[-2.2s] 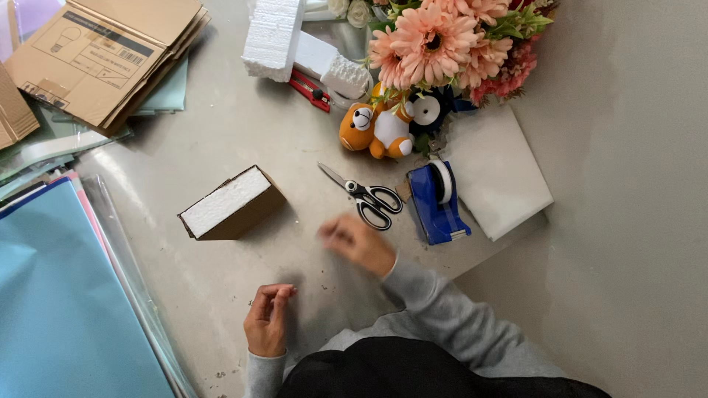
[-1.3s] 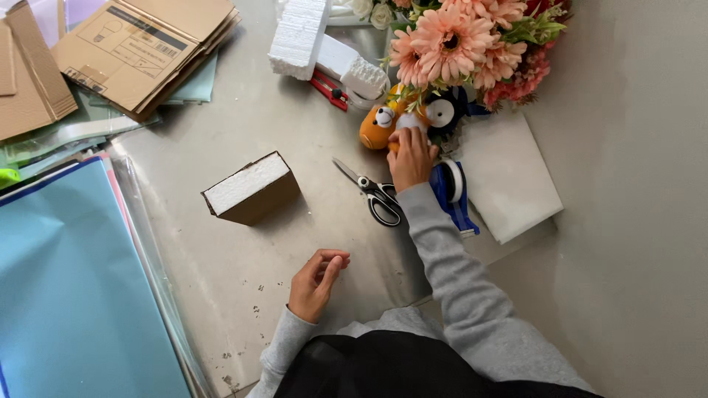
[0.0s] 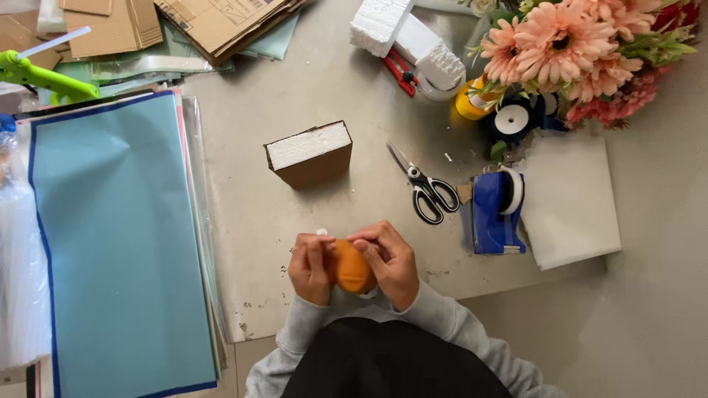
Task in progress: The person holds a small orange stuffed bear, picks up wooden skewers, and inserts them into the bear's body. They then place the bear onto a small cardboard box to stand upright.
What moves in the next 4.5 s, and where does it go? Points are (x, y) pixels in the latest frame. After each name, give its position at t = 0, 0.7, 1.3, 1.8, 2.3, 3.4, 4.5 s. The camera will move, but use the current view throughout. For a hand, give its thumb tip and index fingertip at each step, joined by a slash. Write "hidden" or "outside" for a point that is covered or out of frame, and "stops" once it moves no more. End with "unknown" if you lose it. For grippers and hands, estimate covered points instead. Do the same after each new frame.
orange stuffed bear: (351, 266) (331, 266) (340, 277) (338, 277) (340, 281) (315, 292) outside
left hand: (313, 247)/(335, 246) (289, 247)/(300, 252) (297, 236)/(310, 250) (299, 239)/(311, 248) (317, 274)/(328, 258) (277, 259)/(305, 253) outside
right hand: (357, 245)/(350, 243) (351, 271)/(350, 237) (370, 240)/(354, 248) (361, 248)/(358, 250) (363, 238)/(357, 240) (379, 243)/(371, 250) (251, 251)/(248, 217)

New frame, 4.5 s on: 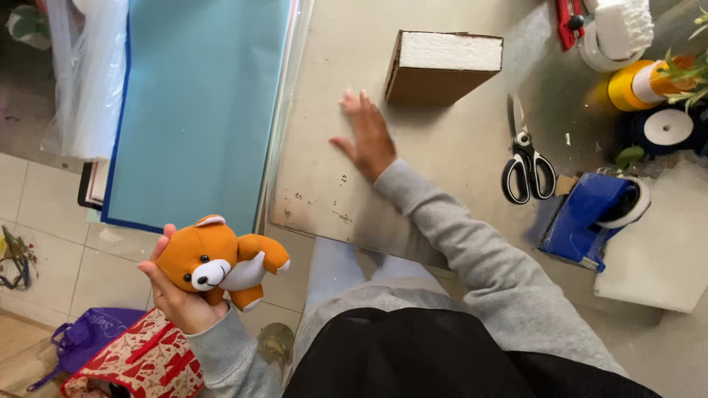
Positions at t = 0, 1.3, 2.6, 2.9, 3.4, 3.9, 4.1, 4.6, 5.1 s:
orange stuffed bear: (221, 263) (372, 206) (409, 208) (415, 217) (422, 243) (451, 236) (452, 232) (432, 214) (415, 234)
left hand: (142, 274)/(165, 247) (321, 172)/(348, 160) (369, 145)/(404, 158) (375, 158)/(410, 174) (389, 175)/(410, 205) (409, 183)/(427, 183) (414, 192)/(424, 180) (390, 169)/(405, 180) (403, 169)/(408, 197)
right hand: (329, 142)/(341, 105) (502, 211)/(492, 206) (471, 201)/(463, 176) (451, 208)/(449, 186) (475, 200)/(459, 211) (504, 197)/(489, 205) (515, 200)/(496, 209) (471, 210)/(465, 196) (457, 204)/(442, 217)

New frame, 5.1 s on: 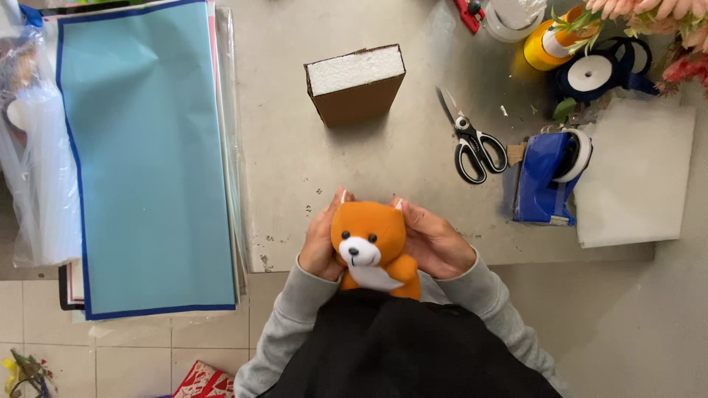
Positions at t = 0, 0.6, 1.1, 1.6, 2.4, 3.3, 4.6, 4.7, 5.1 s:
orange stuffed bear: (372, 249) (398, 181) (404, 192) (408, 179) (388, 221) (392, 206) (392, 240) (394, 235) (424, 193)
left hand: (340, 192)/(352, 216) (344, 209)/(336, 189) (408, 232)/(399, 220) (295, 303)/(291, 294) (395, 256)/(393, 241) (328, 275)/(300, 235) (360, 188)/(369, 205) (358, 184)/(368, 194) (424, 238)/(392, 169)
right hand: (404, 208)/(394, 224) (454, 163)/(443, 162) (440, 166)/(413, 166) (456, 156)/(429, 159) (411, 195)/(386, 197) (439, 169)/(433, 178) (406, 216)/(384, 205) (406, 212)/(394, 191) (465, 176)/(446, 156)

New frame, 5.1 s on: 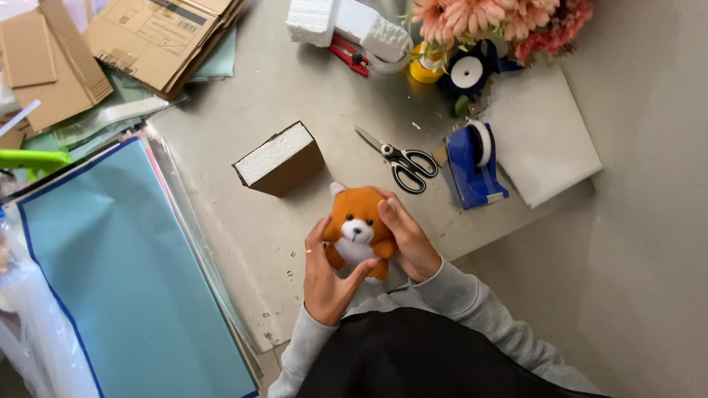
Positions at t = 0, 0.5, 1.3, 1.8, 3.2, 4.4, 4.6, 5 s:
orange stuffed bear: (360, 230) (319, 248) (336, 235) (334, 230) (310, 240) (321, 248) (311, 243) (322, 242)
stack of white foam sheets: (540, 133) (540, 133) (540, 133) (540, 133) (487, 97) (367, 130) stops
wooden skewer: hidden hidden hidden hidden hidden (575, 168) (597, 158) (620, 165)
left hand: (376, 265)/(327, 221) (345, 260)/(284, 226) (370, 287)/(338, 241) (336, 258)/(335, 245) (317, 267)/(314, 256) (306, 284)/(318, 251) (295, 278)/(312, 249) (305, 275)/(316, 243)
right hand: (381, 205)/(366, 192) (351, 234)/(355, 232) (335, 247)/(347, 250) (603, 155)/(623, 146) (546, 81)/(553, 66) (585, 180)/(588, 182) (648, 193)/(654, 199) outside

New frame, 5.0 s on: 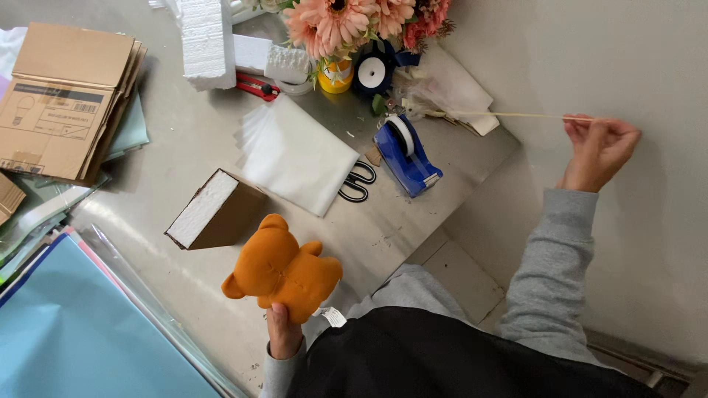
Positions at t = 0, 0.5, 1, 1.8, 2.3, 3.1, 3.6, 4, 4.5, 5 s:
wooden skewer: (520, 115) (473, 128) (486, 139) (521, 145) (548, 150) (470, 136) hidden hidden hidden (563, 154)
right hand: (599, 126)/(604, 128) (462, 136)/(460, 119) (443, 125)/(459, 116) (528, 131)/(507, 130) (621, 154)/(583, 152) (479, 151)/(476, 136) (481, 136)/(481, 134) (463, 149)/(468, 148) (480, 146)/(484, 145) (612, 164)/(607, 164)

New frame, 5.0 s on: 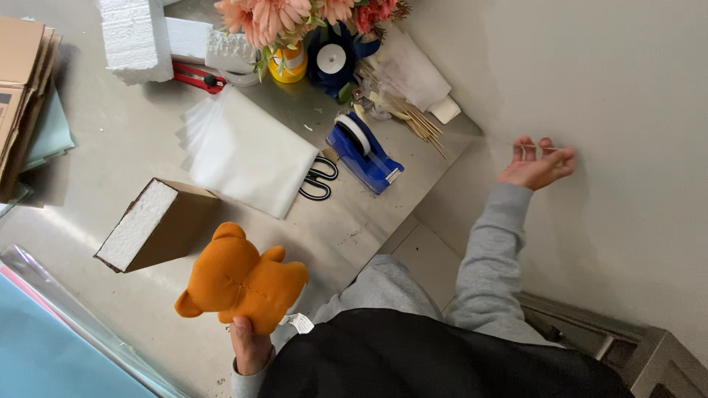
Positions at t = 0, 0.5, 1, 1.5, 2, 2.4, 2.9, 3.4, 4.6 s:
orange stuffed bear: (243, 281) (240, 284) (239, 285) (247, 259) (211, 294) (211, 294) (211, 294) (211, 294) (190, 308)
wooden skewer: (525, 145) hidden hidden hidden hidden hidden (350, 208) (286, 229) (276, 229)
wooden skewer: hidden hidden hidden (490, 114) (265, 234) (251, 231) (267, 231) stops
left hand: (235, 325)/(251, 290) (234, 329)/(234, 288) (232, 329)/(240, 291) (233, 283)/(236, 282) (216, 277)/(177, 244) (245, 231)/(246, 214) (286, 280)/(277, 251) (255, 339)/(256, 342) (175, 308)/(209, 311)
right hand: (572, 155)/(567, 154) (441, 140)/(445, 142) (443, 136)/(445, 139) (570, 149)/(574, 148) (345, 212)/(343, 211) (376, 166)/(345, 178) (404, 166)/(375, 199) (264, 260)/(266, 259) (263, 245)/(261, 249)

